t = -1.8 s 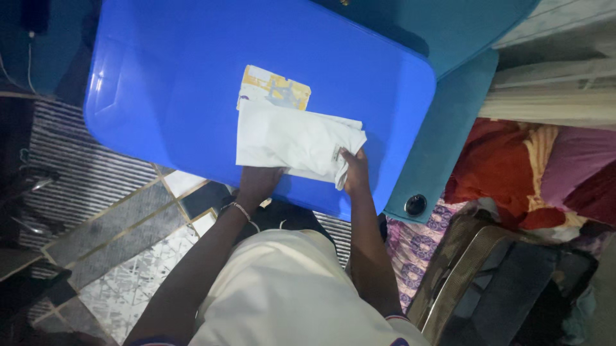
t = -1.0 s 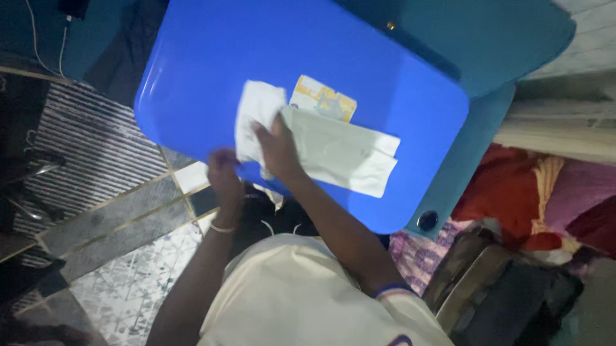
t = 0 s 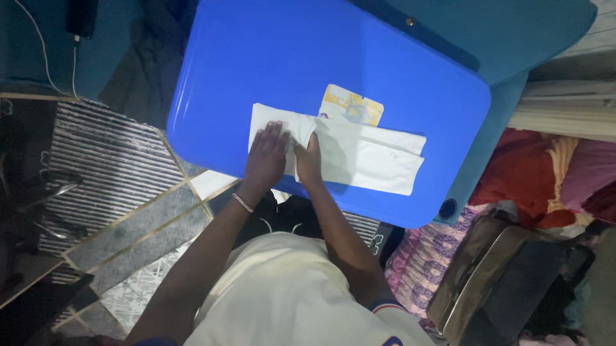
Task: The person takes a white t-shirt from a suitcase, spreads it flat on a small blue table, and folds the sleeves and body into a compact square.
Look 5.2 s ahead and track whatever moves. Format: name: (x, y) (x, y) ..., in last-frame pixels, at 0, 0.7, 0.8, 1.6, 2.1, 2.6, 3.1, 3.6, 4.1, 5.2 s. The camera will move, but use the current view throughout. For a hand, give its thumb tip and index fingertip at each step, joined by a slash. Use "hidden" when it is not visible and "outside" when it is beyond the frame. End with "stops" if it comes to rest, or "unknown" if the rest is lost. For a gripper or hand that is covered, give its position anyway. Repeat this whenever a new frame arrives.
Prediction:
white t-shirt: (334, 152) (335, 150) (335, 151) (334, 152) (314, 145) (313, 146) (301, 145) (282, 138) (280, 132) (286, 148)
left hand: (281, 154)/(286, 133) (309, 162)/(305, 133) (309, 162)/(304, 133) (300, 157)/(300, 138) (297, 157)/(299, 140) (299, 154)/(302, 136) (269, 143)/(271, 135) (259, 137)/(254, 130) (278, 149)/(277, 132) (278, 147)/(264, 140)
right hand: (296, 144)/(301, 128) (393, 174)/(411, 163) (404, 174)/(425, 165) (390, 164)/(403, 151) (343, 162)/(349, 151) (361, 159)/(367, 156) (331, 154)/(341, 143) (264, 162)/(265, 150) (285, 153)/(283, 141) (292, 149)/(285, 130)

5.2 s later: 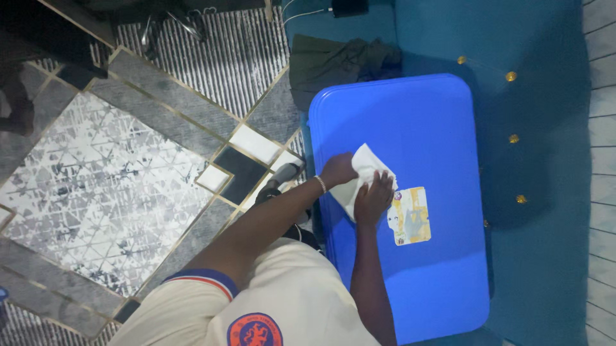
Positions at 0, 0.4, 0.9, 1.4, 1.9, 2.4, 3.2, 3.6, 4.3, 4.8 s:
white t-shirt: (362, 181) (355, 197) (352, 202) (365, 184) (367, 196) (369, 198) (369, 200) (368, 200) (375, 208) (369, 225)
left hand: (357, 174)/(355, 161) (348, 194)/(345, 180) (347, 191)/(340, 185) (375, 205)/(378, 189) (361, 231)/(363, 228) (361, 207)/(367, 188) (366, 188)/(363, 172) (365, 183)/(364, 173) (393, 246)/(396, 235) (366, 208)/(360, 186)
right hand: (367, 185)/(380, 172) (360, 201)/(369, 186) (350, 205)/(362, 192) (387, 204)/(372, 189) (379, 216)/(380, 211) (364, 204)/(379, 190) (370, 221)/(375, 212) (373, 211)/(381, 203) (377, 211)/(375, 199) (377, 223)/(373, 210)

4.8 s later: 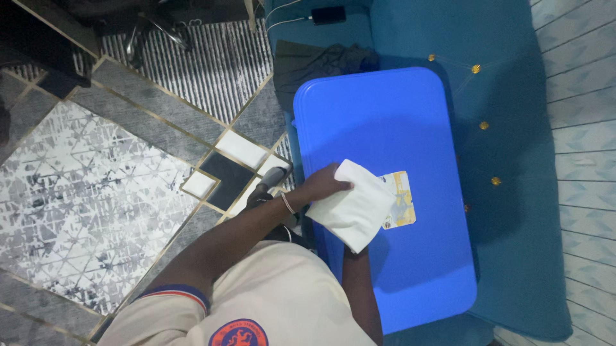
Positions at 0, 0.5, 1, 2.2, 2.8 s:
white t-shirt: (353, 205) (346, 207) (348, 207) (340, 211) (321, 278)
left hand: (350, 185)/(343, 166) (349, 189)/(350, 183) (353, 187)/(358, 181) (339, 198)/(334, 194) (323, 264)/(332, 263)
right hand: (361, 203)/(357, 193) (366, 212)/(362, 202) (357, 224)/(364, 217) (345, 225)/(346, 228) (317, 301)/(326, 300)

